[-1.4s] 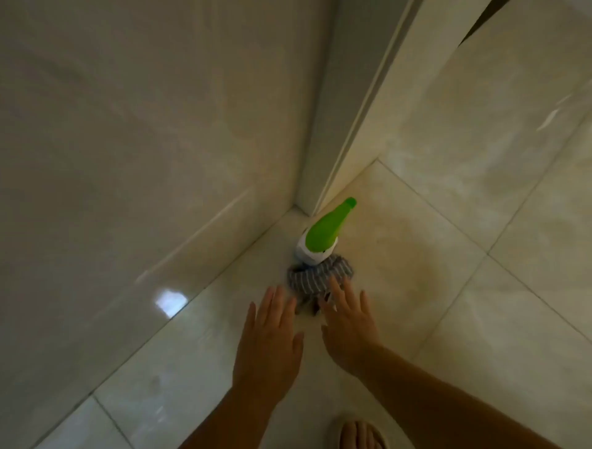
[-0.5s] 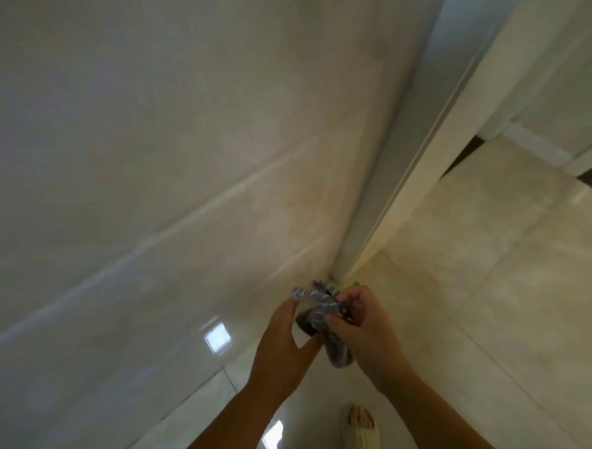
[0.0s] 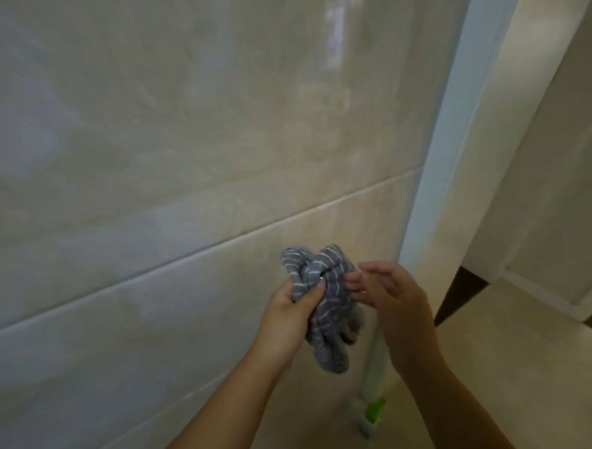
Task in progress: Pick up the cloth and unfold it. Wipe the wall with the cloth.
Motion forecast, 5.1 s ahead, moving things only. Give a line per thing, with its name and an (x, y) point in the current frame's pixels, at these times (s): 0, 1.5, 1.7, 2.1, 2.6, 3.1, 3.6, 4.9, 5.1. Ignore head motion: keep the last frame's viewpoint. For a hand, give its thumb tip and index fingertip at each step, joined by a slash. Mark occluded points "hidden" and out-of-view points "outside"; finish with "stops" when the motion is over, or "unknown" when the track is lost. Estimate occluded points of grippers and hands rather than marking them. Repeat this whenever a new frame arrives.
gray striped cloth: (325, 298) outside outside hidden hidden hidden hidden hidden hidden
right hand: (359, 274)/(357, 271) outside outside unknown

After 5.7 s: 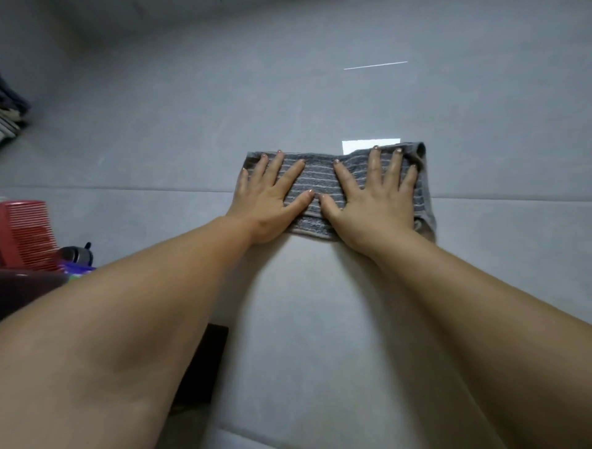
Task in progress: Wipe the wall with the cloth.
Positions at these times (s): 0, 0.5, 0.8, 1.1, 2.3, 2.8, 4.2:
gray striped cloth: (327, 194) (344, 228) (347, 179) (418, 184) (363, 311) (350, 343) outside
left hand: (306, 196)/(298, 161) (325, 228)/(310, 189) (336, 178)/(320, 148) (399, 184)/(387, 149) (336, 318)/(316, 263) (326, 350)/(308, 290) outside/(540, 212)
right hand: (321, 195)/(338, 158) (341, 227)/(355, 183) (350, 179)/(362, 144) (416, 181)/(436, 146) (359, 316)/(365, 256) (348, 355)/(358, 293) outside

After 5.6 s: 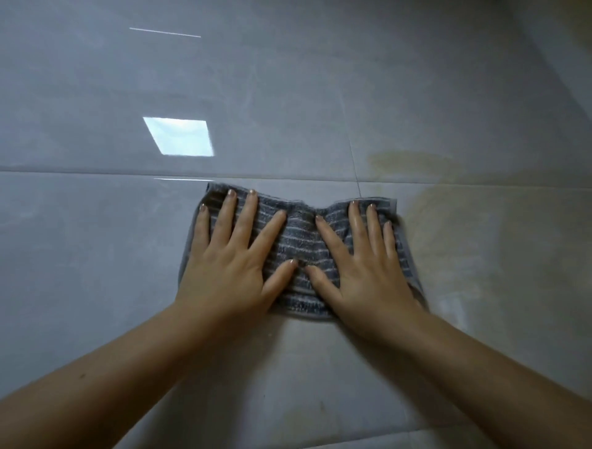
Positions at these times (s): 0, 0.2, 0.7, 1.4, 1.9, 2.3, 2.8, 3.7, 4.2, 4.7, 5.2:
gray striped cloth: (300, 256) (294, 202) (253, 290) outside (97, 414) (281, 371) (301, 336) (339, 302) (403, 271) (410, 248) (403, 162)
left hand: (293, 253)/(280, 201) (290, 197)/(274, 158) (236, 297)/(229, 239) outside (71, 439)/(63, 349) (267, 392)/(237, 319) (289, 359)/(262, 290) (338, 310)/(307, 258) (406, 269)/(370, 226) (412, 252)/(383, 208) (406, 165)/(381, 134)
right hand: (309, 261)/(319, 207) (303, 207)/(314, 165) (262, 299)/(284, 242) outside/(5, 309) (107, 433)/(136, 349) (291, 388)/(299, 317) (311, 358)/(323, 295) (356, 314)/(350, 265) (416, 275)/(398, 236) (421, 251)/(403, 215) (418, 164)/(417, 138)

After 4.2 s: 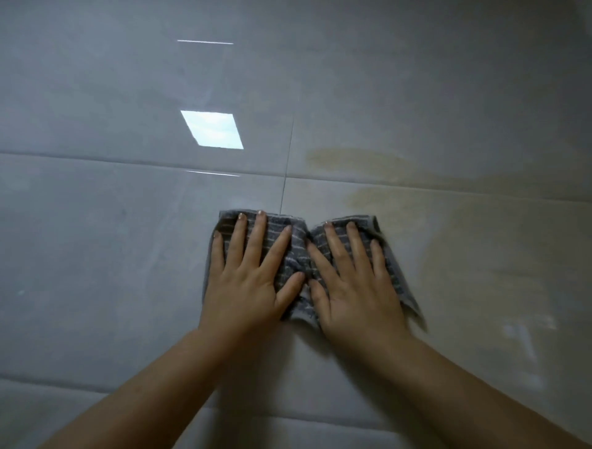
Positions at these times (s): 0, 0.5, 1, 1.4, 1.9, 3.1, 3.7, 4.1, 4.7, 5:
gray striped cloth: (304, 267) (315, 245) (347, 159) (360, 199) (439, 221) (543, 177) (585, 263) outside outside outside
left hand: (299, 264)/(284, 220) (307, 248)/(298, 204) (344, 163)/(327, 130) (359, 195)/(347, 154) (443, 225)/(429, 178) (553, 178)/(528, 140) outside/(580, 213) outside/(579, 215) outside/(589, 258) outside/(572, 266)
right hand: (312, 272)/(313, 233) (321, 249)/(321, 212) (358, 162)/(367, 134) (369, 196)/(373, 162) (448, 223)/(457, 185) (555, 182)/(564, 150) (591, 274)/outside outside outside outside

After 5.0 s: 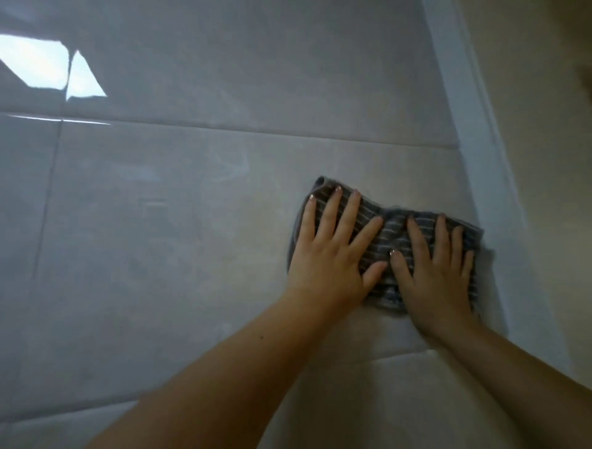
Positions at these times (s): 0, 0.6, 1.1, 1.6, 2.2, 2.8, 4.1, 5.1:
gray striped cloth: (388, 252) (169, 224) (280, 250) (391, 257) (184, 293) (143, 340) (432, 377) outside
left hand: (381, 251)/(373, 202) (143, 237)/(128, 178) (274, 258)/(248, 206) (384, 269)/(367, 221) (154, 310)/(146, 245) (155, 360)/(126, 287) (425, 389)/(406, 327) outside/(338, 415)
right hand: (391, 246)/(409, 212) (171, 228)/(194, 177) (290, 256)/(291, 209) (401, 262)/(413, 224) (188, 295)/(220, 242) (178, 350)/(181, 296) (457, 359)/(470, 315) outside/(407, 401)

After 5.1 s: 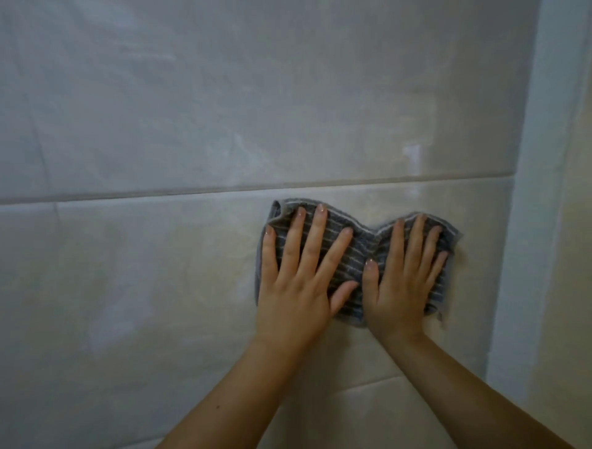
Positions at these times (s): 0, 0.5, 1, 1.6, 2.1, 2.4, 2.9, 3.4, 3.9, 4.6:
gray striped cloth: (356, 267) (287, 266) (204, 252) (152, 253) (173, 307) (167, 325) (219, 384) (261, 349) (344, 323) (422, 317)
left hand: (351, 276)/(342, 226) (276, 276)/(260, 228) (191, 258)/(169, 206) (140, 261)/(122, 210) (162, 305)/(145, 258) (162, 337)/(143, 293) (221, 399)/(205, 357) (259, 362)/(246, 324) (341, 337)/(331, 300) (412, 327)/(411, 291)
right hand: (373, 257)/(404, 222) (304, 256)/(332, 214) (221, 240)/(245, 192) (171, 241)/(186, 188) (190, 282)/(195, 230) (187, 314)/(191, 264) (234, 372)/(234, 333) (278, 340)/(282, 300) (361, 314)/(369, 278) (438, 305)/(449, 273)

